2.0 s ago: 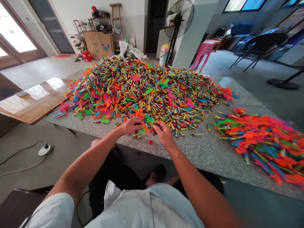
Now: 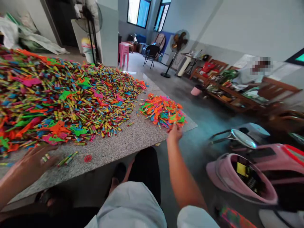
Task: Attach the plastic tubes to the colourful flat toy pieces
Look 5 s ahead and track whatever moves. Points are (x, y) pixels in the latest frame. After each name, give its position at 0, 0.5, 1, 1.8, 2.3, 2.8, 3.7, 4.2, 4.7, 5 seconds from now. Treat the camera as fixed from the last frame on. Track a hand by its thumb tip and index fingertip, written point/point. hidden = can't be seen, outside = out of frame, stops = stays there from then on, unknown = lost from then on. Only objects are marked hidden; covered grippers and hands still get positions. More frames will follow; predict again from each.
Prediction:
green flat toy piece: hidden hidden hidden (56, 146) (52, 139) (54, 144) (59, 142) (68, 143) (155, 103) hidden
striped plastic tube: hidden hidden hidden (74, 148) (79, 146) (71, 146) (75, 147) (79, 149) (154, 109) hidden
left hand: (57, 153)/(61, 148) (54, 161)/(59, 151) (54, 158)/(59, 152) (55, 151)/(53, 141) (50, 144)/(48, 140) (60, 146)/(59, 145) (64, 146)/(64, 146) (77, 144)/(74, 147) (37, 153)/(28, 152) (42, 158)/(41, 157)

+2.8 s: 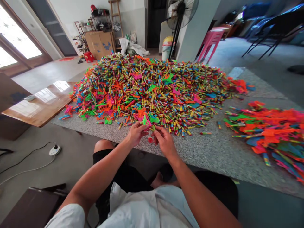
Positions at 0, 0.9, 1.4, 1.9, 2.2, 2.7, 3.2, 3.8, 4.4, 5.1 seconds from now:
green flat toy piece: (145, 122) (149, 122) (152, 125) (286, 121) hidden hidden hidden hidden hidden hidden
striped plastic tube: (154, 128) (157, 130) (158, 134) (277, 130) hidden hidden hidden hidden hidden hidden
pink flat toy piece: (139, 118) (139, 118) (139, 118) (139, 118) (139, 118) (139, 118) (141, 120) (141, 119) (145, 121) (152, 131)
striped plastic tube: hidden hidden hidden hidden hidden hidden (151, 126) (151, 124) (152, 125) (157, 132)
left hand: (149, 125)/(146, 124) (153, 126)/(149, 126) (158, 129)/(153, 129) (130, 123)/(126, 120) (131, 126)/(129, 125) (139, 122)/(136, 116) (141, 120)/(138, 120) (143, 122)/(141, 126) (146, 123)/(144, 130) (155, 134)/(152, 141)
right hand: (154, 130)/(153, 128) (159, 131)/(155, 132) (159, 135)/(157, 139) (276, 119)/(276, 125) unknown

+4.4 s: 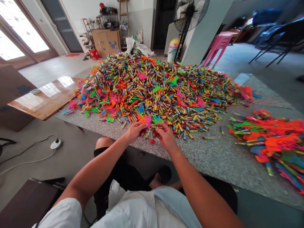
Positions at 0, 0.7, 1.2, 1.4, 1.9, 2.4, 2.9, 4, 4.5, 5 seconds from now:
pink flat toy piece: (148, 121) (154, 131) (297, 138) hidden hidden hidden hidden hidden hidden hidden
striped plastic tube: (154, 126) (160, 133) (293, 147) hidden hidden hidden hidden hidden hidden hidden
orange flat toy piece: (142, 118) (142, 118) (142, 118) (142, 118) (144, 119) (137, 118) (145, 121) (149, 119) (162, 127) hidden
striped plastic tube: hidden hidden hidden hidden hidden (152, 128) (155, 125) (153, 129) (167, 132) hidden
left hand: (149, 124)/(147, 130) (157, 135)/(153, 142) (143, 123)/(140, 118) (145, 121)/(140, 113) (142, 120)/(143, 114) (137, 118)/(135, 116) (144, 119)/(141, 120) (151, 123)/(146, 123) (156, 125)/(152, 126) (140, 120)/(138, 115)
right hand: (156, 128)/(155, 126) (161, 132)/(160, 131) (293, 145)/(286, 141) unknown

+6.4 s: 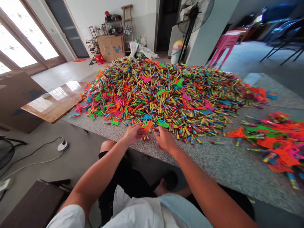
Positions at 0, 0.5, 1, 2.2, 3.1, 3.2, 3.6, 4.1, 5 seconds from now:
orange flat toy piece: (148, 127) (151, 126) (152, 127) (159, 131) (163, 133) (162, 132) (164, 134) (161, 144) (271, 136)
striped plastic tube: (156, 131) (156, 130) (157, 132) (167, 135) (169, 138) (169, 136) (171, 138) (155, 132) hidden
left hand: (143, 127)/(143, 124) (149, 125)/(148, 126) (151, 127)/(150, 127) (158, 131)/(156, 131) (161, 134)/(159, 134) (161, 134)/(159, 134) (165, 138)/(162, 123) (164, 134)/(160, 139) (146, 132)/(144, 129)
right hand: (154, 132)/(154, 131) (156, 132)/(155, 131) (157, 133)/(155, 130) (165, 136)/(164, 135) (165, 139)/(166, 137) (165, 138)/(166, 136) (171, 132)/(170, 136) (166, 136)/(164, 138) (268, 135)/(259, 134)

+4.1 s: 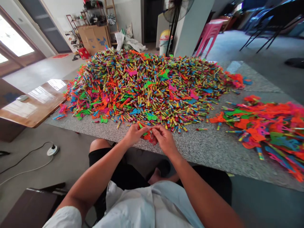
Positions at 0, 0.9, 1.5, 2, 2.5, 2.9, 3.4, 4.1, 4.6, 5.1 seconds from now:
orange flat toy piece: (149, 137) (245, 118) hidden hidden hidden hidden hidden hidden hidden hidden
blue flat toy piece: (135, 111) (135, 111) (135, 111) (135, 111) (136, 111) (141, 123) (140, 132) (146, 139) outside outside
striped plastic tube: hidden hidden hidden hidden (150, 123) (149, 117) (148, 124) (154, 134) (303, 118) hidden
green flat toy piece: (152, 117) (152, 117) (152, 117) (152, 117) (152, 117) (152, 117) (152, 117) (152, 117) (152, 117) (144, 113)
left hand: (151, 127)/(148, 132) (136, 127)/(134, 124) (138, 127)/(138, 123) (124, 118)/(124, 115) (137, 113)/(134, 110) (141, 119)/(141, 122) (143, 126)/(146, 127) (150, 132)/(147, 134) (152, 120)/(153, 112) (149, 118)/(142, 110)
right hand: (152, 128)/(151, 131) (241, 117)/(235, 118) (201, 124)/(198, 123) (147, 124)/(147, 124) (152, 126)/(152, 126) (151, 119)/(152, 117) (151, 123)/(149, 123) (154, 135)/(153, 135) (291, 115)/(283, 117) (170, 124)/(172, 125)

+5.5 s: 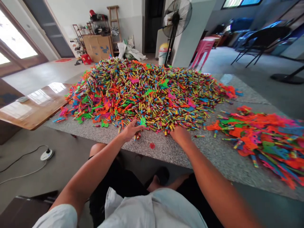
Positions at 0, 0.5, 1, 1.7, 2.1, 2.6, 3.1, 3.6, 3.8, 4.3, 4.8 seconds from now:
green flat toy piece: (143, 122) (152, 126) (150, 125) (150, 126) (151, 127) (154, 131) (254, 115) hidden hidden hidden hidden
yellow striped plastic tube: (171, 129) (161, 126) (163, 130) (156, 132) (158, 134) (159, 135) (258, 123) hidden hidden hidden hidden
left hand: (146, 126)/(141, 124) (154, 130)/(150, 128) (154, 128)/(149, 127) (153, 129)/(149, 128) (155, 131)/(150, 130) (156, 135)/(153, 133) (149, 134)/(149, 131) (152, 126)/(152, 125) (129, 117)/(129, 115) (117, 116)/(112, 113) (117, 117)/(113, 115)
right hand: (171, 131)/(173, 132) (158, 131)/(159, 132) (158, 134)/(158, 133) (160, 135)/(156, 133) (161, 132)/(158, 133) (162, 131)/(158, 133) (248, 125)/(243, 121) (196, 138)/(196, 135) (196, 138)/(196, 137) (200, 126)/(202, 125) (210, 127)/(214, 126)

